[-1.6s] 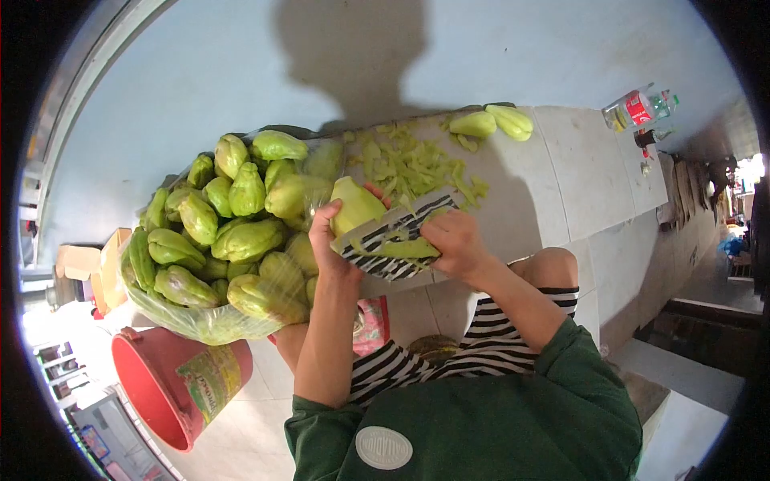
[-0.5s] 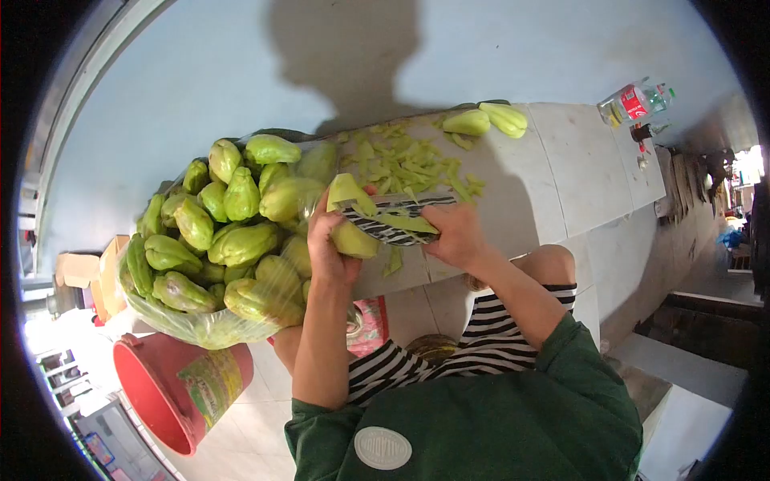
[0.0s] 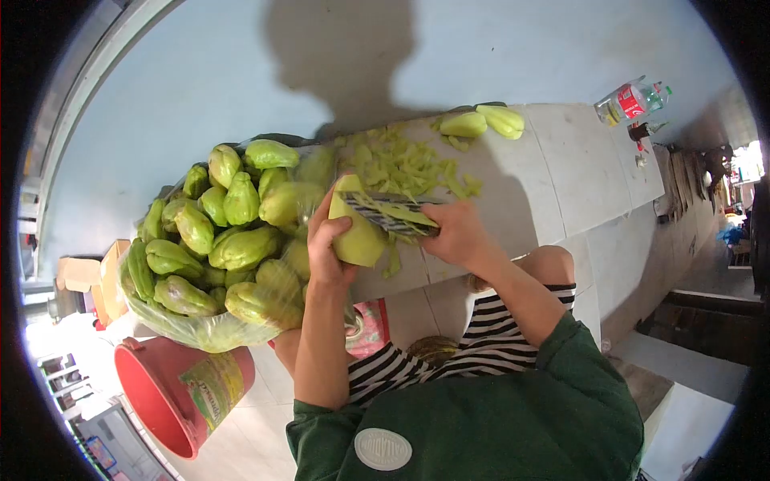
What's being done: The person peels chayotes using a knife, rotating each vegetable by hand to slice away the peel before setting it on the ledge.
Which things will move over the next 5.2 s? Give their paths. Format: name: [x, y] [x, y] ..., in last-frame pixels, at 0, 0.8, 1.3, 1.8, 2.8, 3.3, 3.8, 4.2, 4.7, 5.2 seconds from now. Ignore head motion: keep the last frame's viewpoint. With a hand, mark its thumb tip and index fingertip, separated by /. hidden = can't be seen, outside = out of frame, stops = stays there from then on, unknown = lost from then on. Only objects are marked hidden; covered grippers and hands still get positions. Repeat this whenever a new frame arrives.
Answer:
steel cleaver knife: [391, 213] [389, 237] [383, 249] [383, 243] [395, 219] [398, 213] [417, 174] [382, 246] [386, 231] [386, 237]
pale green chayote: [355, 224] [336, 209] [352, 209] [349, 207] [339, 213] [354, 220] [343, 216] [348, 209] [341, 210] [354, 206]
left hand: [342, 220]/[351, 178] [310, 201]/[335, 190] [330, 198]/[353, 191] [328, 204]/[345, 193] [315, 201]/[330, 187] [336, 207]/[348, 186] [313, 203]/[339, 188] [320, 197]/[350, 192] [313, 198]/[341, 190] [326, 201]/[349, 192]
right hand: [424, 236]/[430, 222] [420, 246]/[433, 237] [418, 255]/[424, 249] [422, 246]/[429, 239] [425, 233]/[434, 225] [425, 232]/[430, 220] [422, 217]/[433, 219] [416, 250]/[421, 243] [415, 246]/[423, 232] [420, 247]/[426, 234]

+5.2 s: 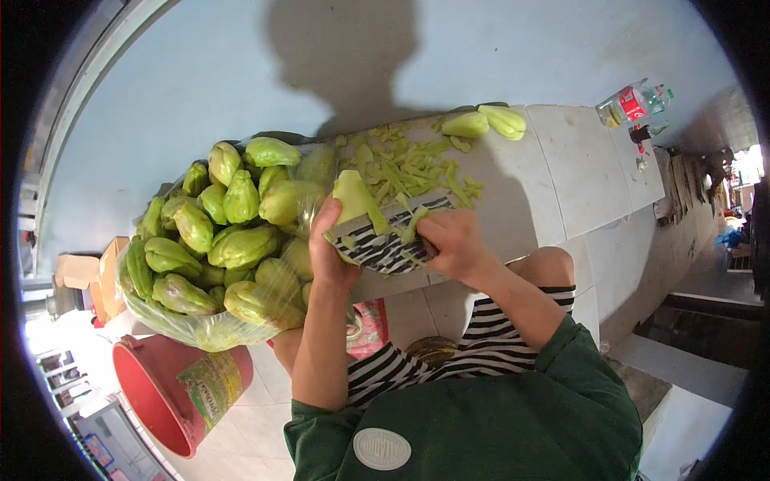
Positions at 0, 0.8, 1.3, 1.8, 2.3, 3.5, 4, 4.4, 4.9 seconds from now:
steel cleaver knife: [387, 237] [386, 220] [384, 247] [383, 244] [397, 195] [418, 180] [474, 150] [533, 164] [553, 149]
pale green chayote: [355, 206] [337, 213] [350, 209] [347, 208] [356, 222] [354, 213] [417, 231] [482, 215] [512, 142]
left hand: [327, 201]/[351, 191] [302, 198]/[338, 184] [318, 197]/[356, 179] [319, 198]/[354, 178] [323, 201]/[362, 180] [326, 197]/[356, 192] [396, 211]/[406, 209] [468, 195]/[467, 197] [486, 145]/[497, 144]
right hand: [421, 248]/[428, 235] [414, 242]/[423, 226] [415, 251]/[423, 243] [414, 255]/[422, 240] [415, 224]/[428, 215] [434, 216]/[444, 211] [483, 197]/[493, 197] [527, 194]/[532, 196] [545, 187]/[555, 196]

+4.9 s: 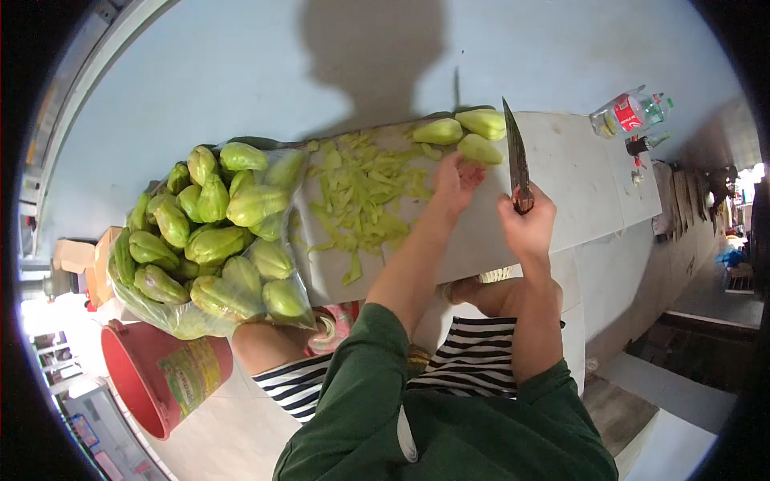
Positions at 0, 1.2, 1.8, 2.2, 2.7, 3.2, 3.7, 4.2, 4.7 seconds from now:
steel cleaver knife: [516, 156] [402, 191] [359, 225] [351, 229] [336, 237] [354, 196] [337, 233] [345, 225] [341, 231]
yellowish green chayote: hidden [260, 203] [299, 199] [333, 191] [338, 196] [312, 203] [325, 199] [312, 204] [328, 202]
left hand: [456, 152]/[468, 152] [247, 222]/[245, 187] [304, 233]/[297, 196] [334, 218]/[325, 187] [334, 226]/[331, 200] [317, 230]/[309, 202] [328, 228]/[310, 192] [321, 224]/[297, 188] [328, 224]/[310, 190]
right hand: [505, 198]/[516, 208] [418, 221]/[431, 218] [380, 240]/[391, 233] [382, 240]/[389, 229] [368, 241]/[372, 237] [379, 227]/[389, 215] [364, 246]/[371, 232] [375, 242]/[383, 231] [372, 241]/[376, 232]

